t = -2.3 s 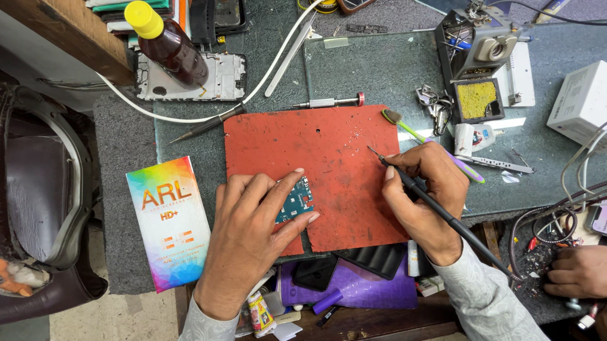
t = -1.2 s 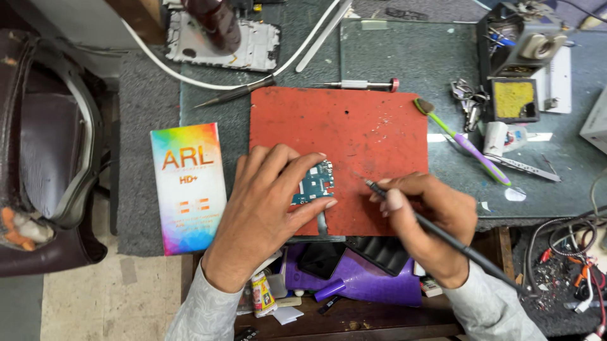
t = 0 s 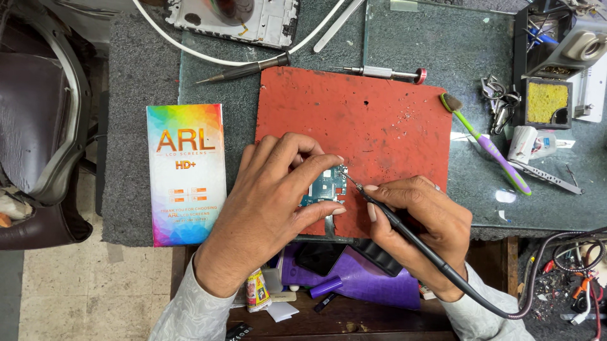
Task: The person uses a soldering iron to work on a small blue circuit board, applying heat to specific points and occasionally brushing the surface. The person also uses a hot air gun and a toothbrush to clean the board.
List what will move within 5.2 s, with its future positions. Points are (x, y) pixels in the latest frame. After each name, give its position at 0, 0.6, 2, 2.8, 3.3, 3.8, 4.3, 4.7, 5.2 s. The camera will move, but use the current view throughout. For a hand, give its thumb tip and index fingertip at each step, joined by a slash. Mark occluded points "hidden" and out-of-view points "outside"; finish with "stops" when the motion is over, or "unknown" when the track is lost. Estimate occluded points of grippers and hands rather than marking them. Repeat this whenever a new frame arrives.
black soldering iron: (410, 236) (411, 236) (411, 236) (411, 236) (410, 235) (411, 236) (411, 236) (413, 235) (485, 227)
right hand: (373, 206)/(375, 189) (374, 205)/(375, 189) (374, 205)/(375, 189) (374, 206)/(377, 191) (373, 207)/(374, 191) (374, 207)/(374, 191) (373, 207)/(374, 191) (377, 206)/(378, 192) (447, 180)/(453, 175)

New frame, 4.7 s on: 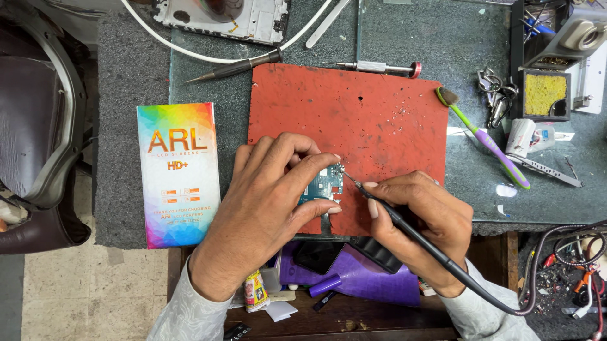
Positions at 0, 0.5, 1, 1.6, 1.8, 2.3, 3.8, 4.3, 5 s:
black soldering iron: (411, 233) (484, 224) (502, 211) (500, 210) (492, 220) (414, 241) stops
right hand: (374, 204)/(375, 190) (445, 177)/(451, 171) (459, 167)/(456, 161) (456, 163)/(454, 160) (445, 177)/(446, 169) (373, 207)/(381, 192) (370, 208)/(374, 195) stops

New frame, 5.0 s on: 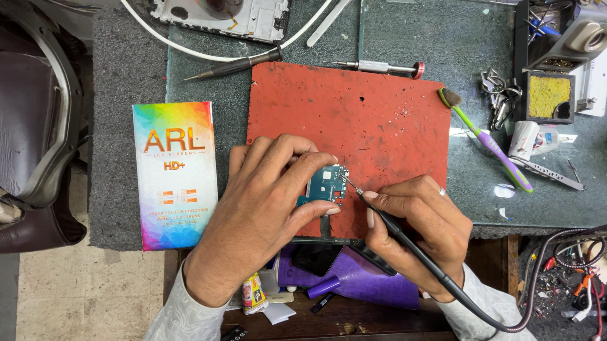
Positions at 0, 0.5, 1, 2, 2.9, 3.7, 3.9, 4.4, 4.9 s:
black soldering iron: (410, 245) (410, 244) (412, 241) (415, 240) (419, 253) (416, 252) (416, 251) (420, 249) (417, 246)
right hand: (370, 211)/(374, 198) (371, 209)/(375, 196) (374, 208)/(376, 195) (375, 207)/(377, 197) (376, 213)/(381, 209) (375, 213)/(380, 207) stops

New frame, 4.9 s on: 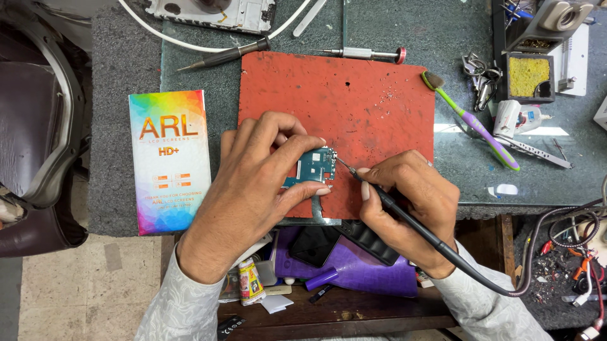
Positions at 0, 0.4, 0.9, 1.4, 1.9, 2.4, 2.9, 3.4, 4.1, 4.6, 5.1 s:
small blue circuit board: (309, 170) (310, 171) (309, 173) (308, 173) (308, 173) (307, 175) (308, 175) (307, 174) (308, 178) (308, 178) (300, 182)
left hand: (329, 197)/(322, 146) (327, 199)/(324, 148) (328, 201)/(325, 150) (327, 201)/(324, 150) (327, 201)/(324, 150) (327, 202)/(324, 151) (326, 202)/(323, 151) (326, 202)/(323, 151) (315, 214)/(316, 134) (320, 208)/(320, 138) (304, 159)/(297, 134)

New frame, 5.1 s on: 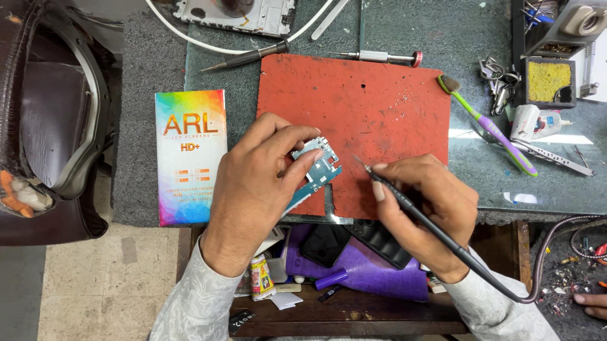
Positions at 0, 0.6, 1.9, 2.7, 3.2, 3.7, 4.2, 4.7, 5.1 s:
small blue circuit board: (316, 178) (318, 188) stops
black soldering iron: (427, 223) (398, 245) (398, 245) (399, 245) (398, 246) (397, 246) (438, 237) (457, 231) (493, 187)
left hand: (320, 156)/(315, 131) (324, 157)/(321, 134) (325, 156)/(322, 137) (325, 156)/(322, 137) (324, 156)/(321, 136) (325, 157)/(321, 137) (326, 159)/(325, 118) (317, 147)/(319, 117) (319, 237)/(287, 185)
right hand: (381, 188)/(388, 176) (355, 211)/(361, 209) (353, 212)/(358, 206) (354, 210)/(357, 206) (354, 212)/(359, 207) (355, 210)/(360, 208) (382, 204)/(386, 196) (414, 187)/(423, 175) (465, 138)/(476, 134)

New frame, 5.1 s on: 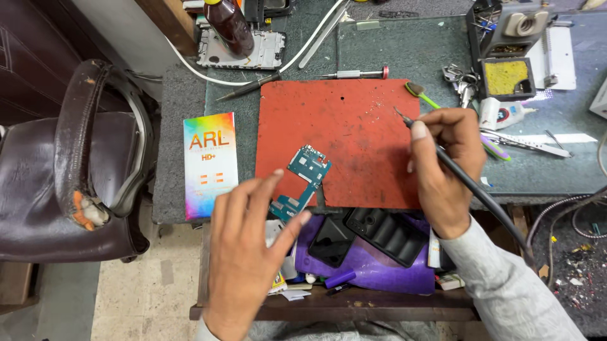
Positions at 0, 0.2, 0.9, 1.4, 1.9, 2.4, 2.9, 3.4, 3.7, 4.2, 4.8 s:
small blue circuit board: (305, 185) (305, 185) (344, 158) (381, 98) (375, 105) (373, 107) (371, 104) (373, 102) (379, 105) (378, 104) (383, 111)
black soldering iron: (451, 165) (448, 165) (447, 164) (468, 153) (463, 147) (462, 150) (460, 149) (458, 148) (461, 148) (468, 147) (469, 148)
left hand: (302, 214)/(273, 171) (306, 233)/(270, 187) (322, 197)/(300, 153) (355, 124)/(348, 72) (348, 132)/(337, 85) (346, 130)/(340, 86) (342, 126)/(335, 85) (345, 127)/(330, 103) (350, 131)/(335, 109) (352, 132)/(334, 109) (354, 134)/(347, 102)
right hand: (420, 127)/(429, 122) (413, 126)/(424, 119) (423, 124)/(442, 116) (452, 108)/(456, 100) (450, 109)/(452, 87) (446, 109)/(447, 88) (444, 110)/(445, 89) (443, 112)/(446, 90) (442, 114)/(445, 92) (453, 108)/(451, 90) (453, 108)/(450, 90)

